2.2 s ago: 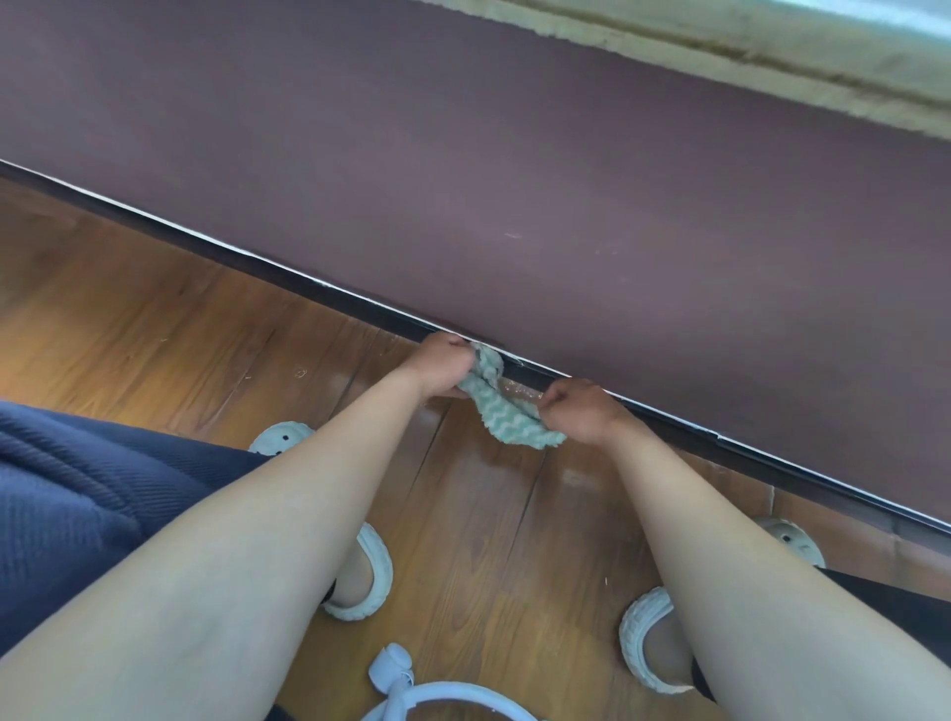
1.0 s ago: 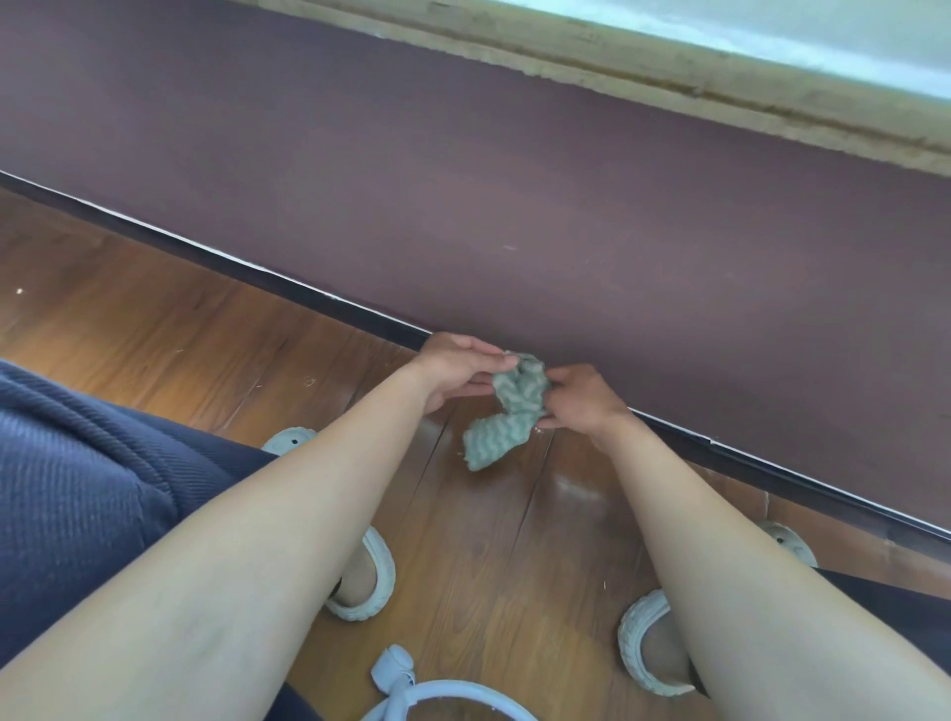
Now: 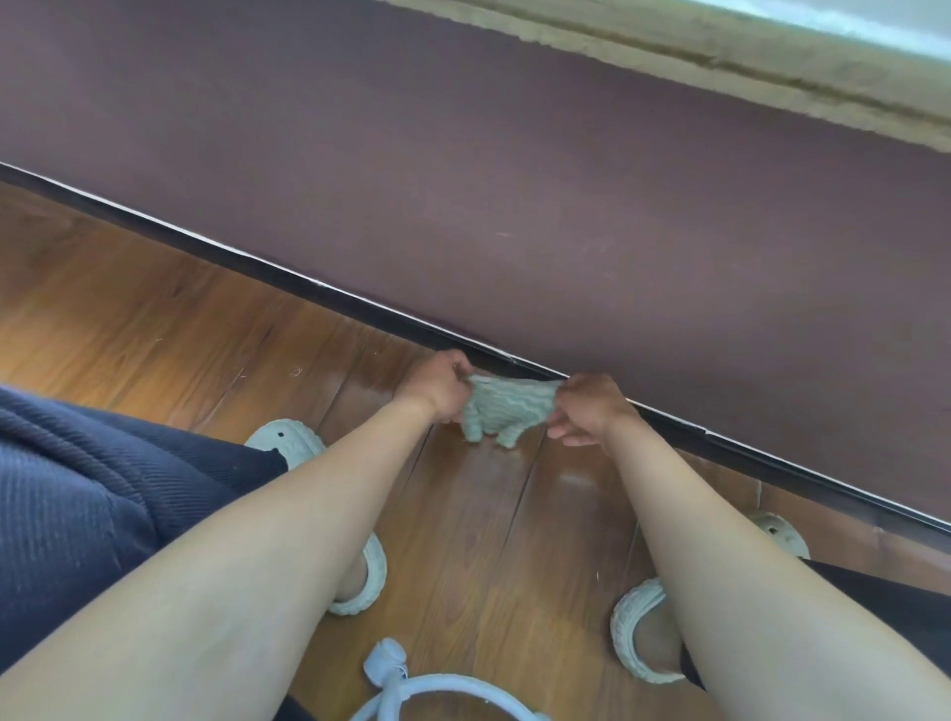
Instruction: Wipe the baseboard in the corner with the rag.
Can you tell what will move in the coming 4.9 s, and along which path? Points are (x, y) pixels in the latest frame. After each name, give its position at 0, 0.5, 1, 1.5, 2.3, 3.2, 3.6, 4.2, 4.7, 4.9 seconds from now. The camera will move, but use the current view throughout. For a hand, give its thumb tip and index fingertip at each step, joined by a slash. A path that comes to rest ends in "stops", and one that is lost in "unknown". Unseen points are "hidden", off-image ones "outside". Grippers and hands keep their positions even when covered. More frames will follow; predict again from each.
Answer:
light green rag: (508, 406) (471, 366) (462, 360) (489, 371) (426, 354) (490, 382) (553, 412) (552, 406) (550, 440) (500, 376)
left hand: (464, 387)/(472, 380) (459, 339)/(442, 332) (444, 332)/(435, 345) (458, 343)/(452, 344) (448, 366)/(445, 372) (518, 420)/(512, 398) (554, 458)/(570, 437) (561, 440)/(570, 412) (555, 429)/(547, 427) (476, 373)/(473, 377)
right hand: (562, 396)/(549, 395) (552, 403)/(545, 405) (548, 412)/(540, 411) (551, 418)/(546, 423) (571, 419)/(565, 424) (586, 433)/(578, 438) (602, 456)/(595, 460) (606, 444)/(601, 448) (593, 440)/(590, 447) (594, 444)/(590, 451)

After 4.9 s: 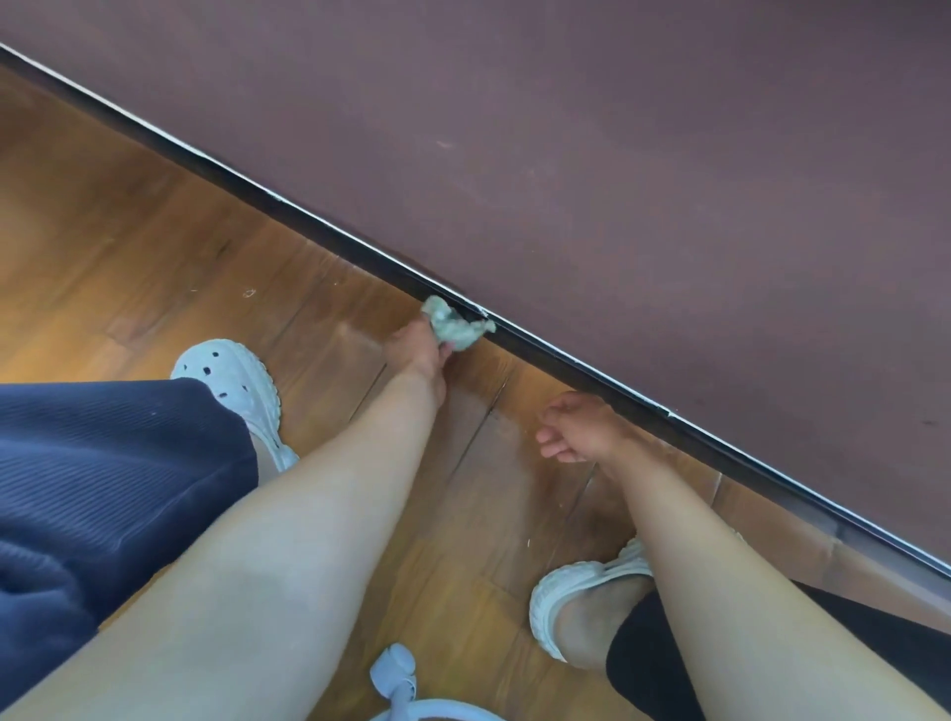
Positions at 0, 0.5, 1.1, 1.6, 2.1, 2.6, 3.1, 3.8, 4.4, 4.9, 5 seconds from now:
light green rag: (455, 324) (505, 337) (495, 331) (535, 354) (578, 382) (564, 353) (560, 380) (589, 367) (598, 380) (620, 387) (642, 402)
left hand: (430, 318)/(423, 321) (504, 330)/(498, 320) (497, 332)/(483, 310) (539, 353)/(519, 332) (580, 381)/(567, 364) (563, 353)/(547, 332) (551, 369)/(539, 352) (593, 359)/(586, 370) (593, 379)/(586, 371) (610, 377)/(606, 371) (639, 395)/(629, 384)
right hand: (543, 410)/(538, 417) (544, 417)/(535, 420) (565, 416)/(554, 417) (584, 428)/(573, 430) (596, 436)/(583, 438) (624, 458)/(611, 458) (679, 485)/(661, 493) (700, 476)/(686, 487) (760, 484)/(743, 485) (764, 494)/(744, 494) (752, 497)/(734, 501)

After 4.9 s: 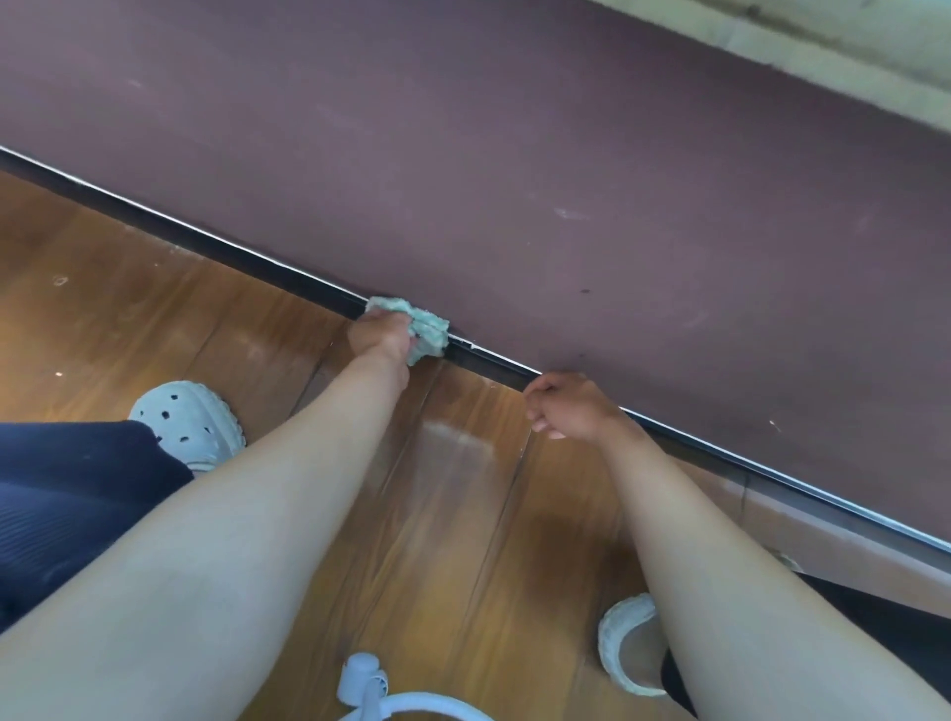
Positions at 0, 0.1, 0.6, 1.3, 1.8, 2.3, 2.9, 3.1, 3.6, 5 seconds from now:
light green rag: (419, 326) (441, 337) (447, 339) (493, 368) (513, 377) (519, 379) (471, 354) (430, 336) (445, 354) (513, 398)
left hand: (409, 317)/(402, 311) (437, 330)/(427, 322) (446, 333)/(431, 321) (508, 366)/(467, 342) (515, 380)/(499, 356) (501, 373)/(496, 361) (463, 343)/(448, 341) (422, 326)/(412, 325) (451, 364)/(452, 360) (510, 431)/(519, 408)
right hand: (537, 399)/(525, 403) (529, 404)/(518, 410) (547, 412)/(535, 416) (554, 419)/(543, 423) (556, 418)/(541, 424) (552, 417)/(540, 425) (527, 415)/(519, 422) (532, 419)/(523, 426) (547, 423)/(538, 429) (606, 448)/(593, 457)

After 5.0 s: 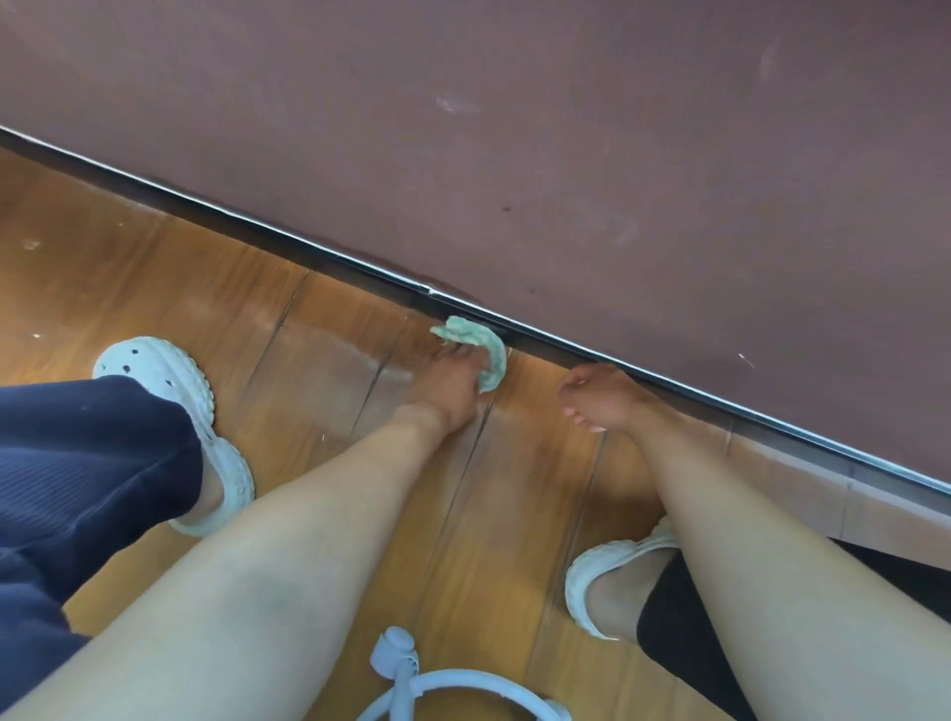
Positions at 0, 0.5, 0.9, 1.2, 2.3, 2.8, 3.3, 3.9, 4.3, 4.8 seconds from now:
light green rag: (477, 343) (482, 346) (504, 420) (487, 372) (567, 358) (531, 348) (532, 368) (547, 385) (529, 342) (504, 325)
left hand: (473, 377)/(485, 354) (479, 386)/(494, 366) (505, 407)/(507, 399) (473, 348)/(468, 358) (568, 354)/(547, 343) (533, 330)/(503, 337) (537, 401)/(543, 382) (559, 410)/(566, 393) (536, 342)/(521, 328) (500, 317)/(487, 312)
right hand: (570, 391)/(557, 402) (588, 407)/(576, 418) (581, 398)/(571, 413) (546, 377)/(533, 390) (603, 401)/(590, 407) (618, 397)/(606, 408) (621, 405)/(608, 415) (654, 435)/(640, 444) (690, 439)/(674, 443) (716, 440)/(698, 447)

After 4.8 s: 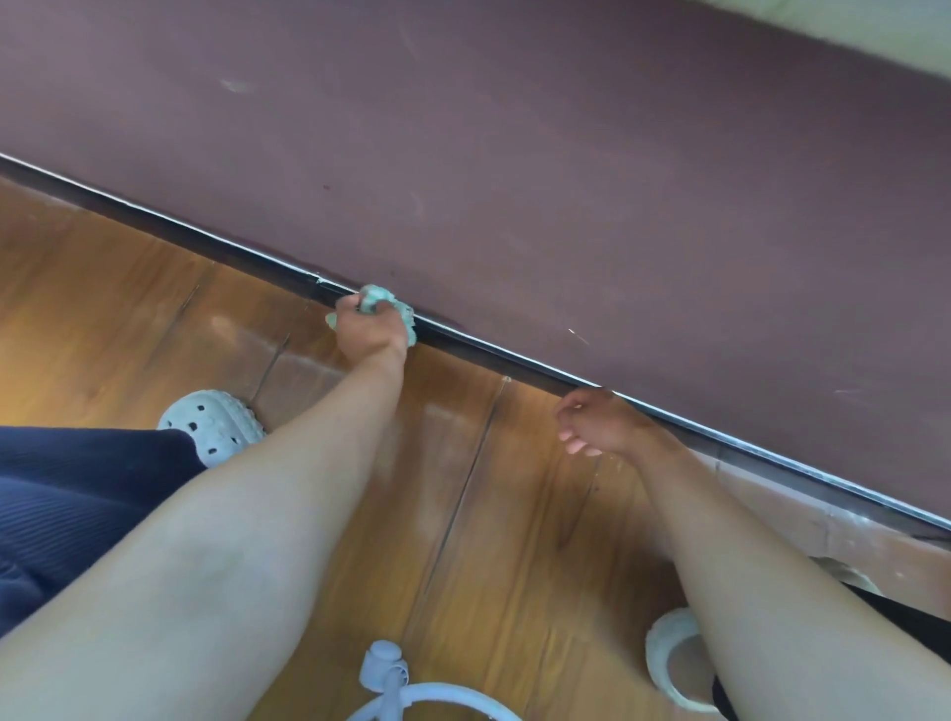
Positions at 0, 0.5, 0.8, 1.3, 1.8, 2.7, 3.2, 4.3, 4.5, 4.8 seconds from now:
light green rag: (382, 309) (419, 329) (483, 358) (490, 365) (432, 345) (451, 358) (483, 376) (554, 404) (580, 420) (605, 432)
left hand: (377, 302)/(366, 298) (406, 315)/(393, 314) (480, 345)/(468, 341) (494, 365)/(485, 359) (459, 368)/(451, 353) (475, 412)/(470, 376) (496, 424)/(500, 385) (551, 443)/(557, 420) (583, 470)/(598, 448) (583, 464)/(592, 450)
right hand: (569, 414)/(556, 423) (572, 413)/(560, 420) (579, 417)/(567, 425) (588, 436)/(575, 442) (605, 441)/(595, 447) (611, 435)/(598, 439) (614, 439)/(600, 443) (647, 457)/(632, 463) (650, 470)/(637, 476) (659, 467)/(645, 473)

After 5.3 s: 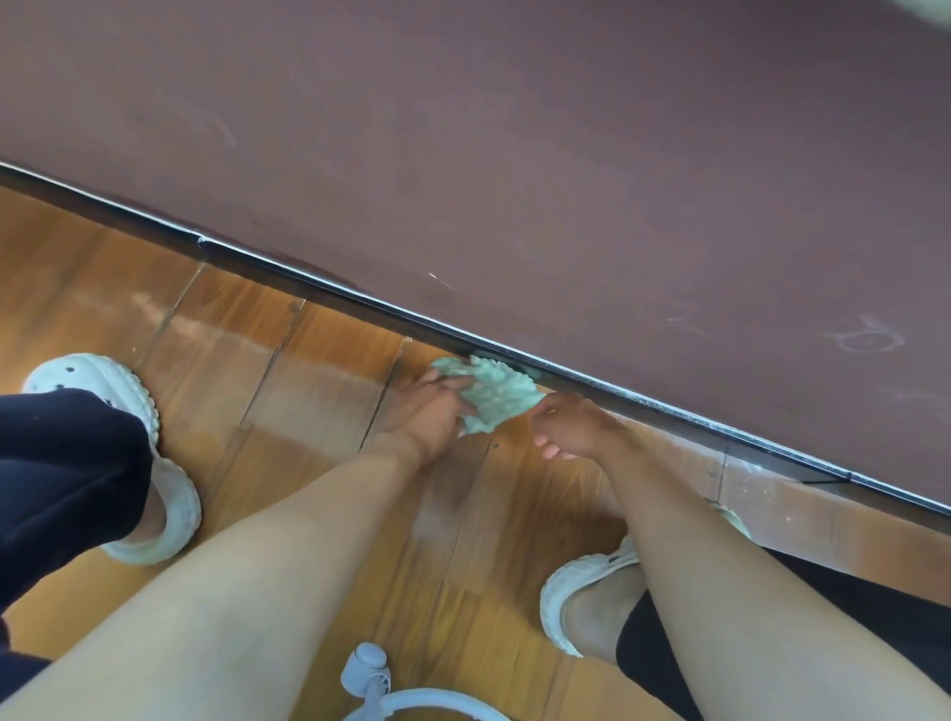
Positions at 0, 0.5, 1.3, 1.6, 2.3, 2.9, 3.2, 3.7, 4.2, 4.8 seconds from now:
light green rag: (492, 391) (448, 370) (427, 328) (525, 366) (523, 370) (510, 352) (533, 375) (521, 356) (596, 391) (594, 399)
left hand: (465, 424)/(479, 410) (426, 364)/(420, 370) (426, 316)/(413, 323) (528, 362)/(518, 361) (523, 358)/(512, 367) (499, 339)/(497, 350) (523, 373)/(526, 370) (515, 361)/(508, 358) (593, 384)/(586, 383) (583, 381)/(584, 378)
right hand: (543, 420)/(533, 430) (522, 410)/(512, 420) (543, 414)/(528, 420) (555, 440)/(544, 443) (569, 435)/(556, 439) (571, 413)/(556, 424) (610, 458)/(593, 466) (649, 435)/(633, 442) (655, 444)/(641, 450) (665, 444)/(648, 445)

